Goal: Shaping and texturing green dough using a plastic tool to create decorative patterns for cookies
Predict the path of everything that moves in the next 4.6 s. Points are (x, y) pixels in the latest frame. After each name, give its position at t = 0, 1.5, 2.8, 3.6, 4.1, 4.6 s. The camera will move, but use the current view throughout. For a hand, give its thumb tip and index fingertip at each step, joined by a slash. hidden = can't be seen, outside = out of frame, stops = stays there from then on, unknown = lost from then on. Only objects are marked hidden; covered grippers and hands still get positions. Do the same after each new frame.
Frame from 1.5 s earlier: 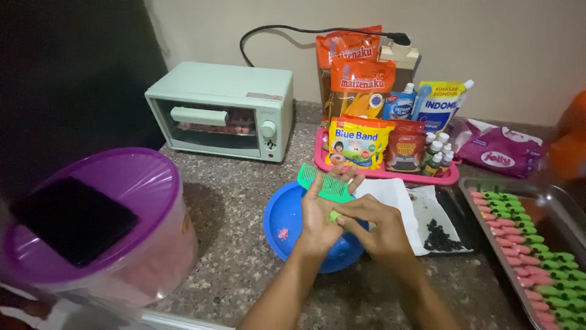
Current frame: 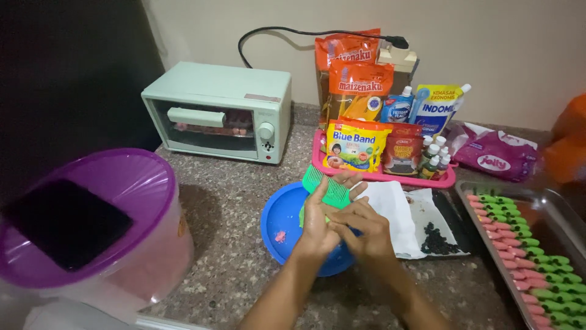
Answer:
green plastic comb: (335, 194) (344, 200) (363, 209) (347, 202) stops
left hand: (324, 177)/(345, 177) (336, 178)/(365, 180) (326, 167)/(358, 158) (320, 177)/(353, 171) (313, 170)/(349, 161) (311, 168)/(348, 158)
right hand: (332, 222)/(330, 218) (348, 175)/(337, 148) (359, 177)/(358, 147) (336, 166)/(343, 145) (342, 160)/(358, 144) (333, 169)/(350, 148)

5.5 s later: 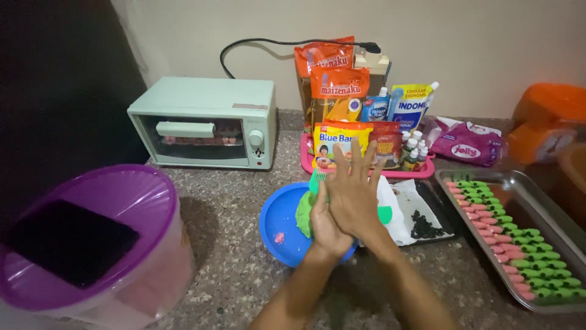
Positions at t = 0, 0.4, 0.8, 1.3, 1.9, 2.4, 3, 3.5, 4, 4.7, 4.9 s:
green plastic comb: (348, 198) (348, 195) (354, 198) (338, 192) (336, 191) (339, 191) (345, 193) (348, 194) (367, 225) (359, 219) (359, 219)
left hand: (316, 167)/(351, 158) (330, 175)/(364, 168) (345, 179)/(374, 179) (327, 174)/(341, 164) (321, 171)/(332, 159) (325, 176)/(338, 164) (332, 173)/(360, 165) (331, 172)/(358, 168) (352, 209)/(379, 197) (341, 205)/(365, 189) (344, 203)/(368, 189)
right hand: (330, 176)/(336, 147) (353, 150)/(355, 126) (363, 134)/(367, 115) (343, 161)/(340, 147) (330, 187)/(326, 176) (344, 168)/(340, 157) (345, 131)/(348, 131) (338, 132)/(346, 130) (382, 170)/(381, 142) (365, 155)/(367, 138) (365, 152)/(368, 139)

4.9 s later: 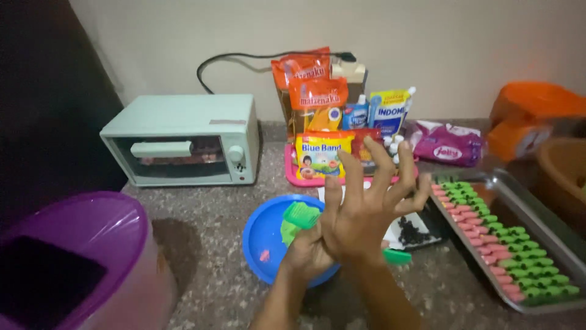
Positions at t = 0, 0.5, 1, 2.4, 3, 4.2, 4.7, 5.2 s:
green plastic comb: (342, 236) (338, 229) (341, 234) (319, 206) (333, 216) (357, 232) (359, 232) (393, 244)
small green dough piece: hidden hidden hidden (314, 200) hidden (354, 216) (353, 216) (387, 227)
left hand: (326, 220)/(349, 204) (316, 213)/(337, 195) (320, 218)/(341, 203) (300, 180)/(323, 181) (325, 191)/(348, 186) (346, 207)/(363, 200) (346, 208)/(362, 201) (377, 217)/(400, 210)
right hand: (334, 174)/(339, 158) (324, 164)/(328, 152) (331, 168)/(333, 157) (315, 202)/(315, 189) (335, 158)/(334, 155) (402, 224)/(399, 224) (405, 215)/(406, 223) (405, 222)/(404, 222)

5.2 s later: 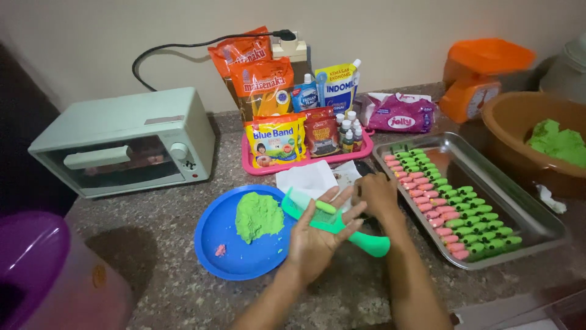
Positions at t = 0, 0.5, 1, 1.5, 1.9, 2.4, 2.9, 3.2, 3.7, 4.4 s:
green plastic comb: (333, 224) (353, 243) (320, 220) (350, 244) (365, 262) (320, 219) (318, 219) (310, 218) (308, 218) (326, 227)
small green dough piece: (326, 207) (350, 228) (313, 205) (345, 228) (360, 244) (312, 206) (309, 206) (304, 204) (308, 205) (320, 210)
left hand: (315, 199)/(338, 189) (337, 216)/(368, 216) (302, 198)/(324, 190) (334, 218)/(360, 218) (350, 231)/(379, 236) (300, 200)/(321, 191) (297, 199)/(315, 188) (296, 199)/(318, 188) (297, 198)/(320, 185) (307, 203)/(331, 193)
right hand: (360, 197)/(359, 197) (360, 193)/(357, 202) (357, 197)/(357, 199) (360, 197)/(356, 203) (359, 197)/(356, 203) (358, 199)/(359, 199) (337, 188)/(333, 184) (300, 209)/(302, 210) (301, 206)/(301, 204) (357, 190)/(354, 190)

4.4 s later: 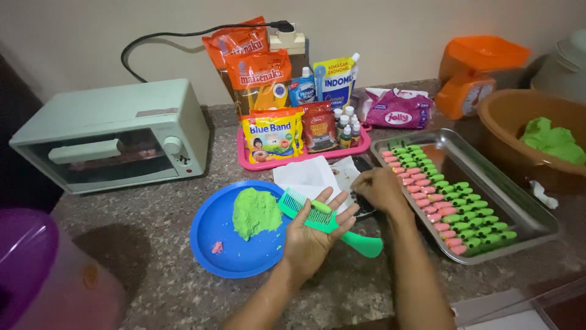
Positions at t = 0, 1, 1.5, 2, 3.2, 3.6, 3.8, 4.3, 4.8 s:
green plastic comb: (328, 224) (327, 222) (354, 249) (337, 230) (330, 228) (322, 223) (321, 223) (321, 219) (318, 215)
small green dough piece: (321, 206) (321, 206) (350, 233) (333, 218) (325, 213) (315, 208) (313, 208) (312, 203) (307, 198)
left hand: (309, 199)/(332, 189) (309, 199)/(332, 189) (342, 218)/(374, 222) (323, 210)/(349, 207) (315, 204)/(337, 199) (303, 200)/(325, 191) (303, 202)/(317, 189) (298, 191)/(327, 182) (298, 188)/(318, 177)
right hand: (357, 186)/(354, 186) (354, 196)/(350, 190) (358, 195)/(358, 199) (354, 195)/(355, 202) (318, 204)/(321, 208) (316, 205)/(307, 201) (315, 207)/(305, 202) (336, 187)/(323, 185) (325, 216)/(313, 199)

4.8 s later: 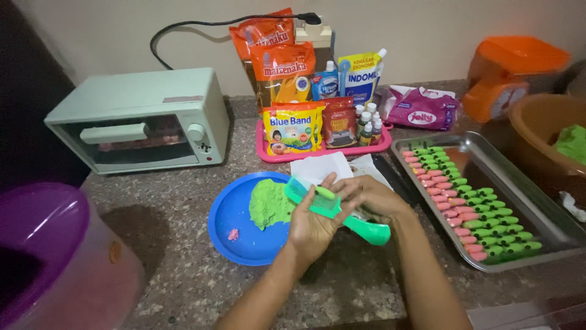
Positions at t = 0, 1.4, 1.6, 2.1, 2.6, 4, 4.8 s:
green plastic comb: (335, 210) (310, 197) (309, 197) (306, 194) (306, 196) (384, 190) (418, 207)
small green dough piece: (325, 192) (312, 186) (311, 186) (308, 185) (308, 186) (404, 140) (482, 178)
left hand: (316, 182)/(337, 172) (299, 176)/(322, 173) (301, 181)/(314, 169) (296, 178)/(312, 165) (298, 178)/(315, 166) (367, 174)/(386, 166) (395, 182)/(432, 182)
right hand: (341, 211)/(330, 194) (307, 189)/(305, 178) (305, 188)/(303, 181) (307, 191)/(309, 176) (306, 192)/(306, 182) (401, 149)/(408, 137) (490, 181)/(483, 172)

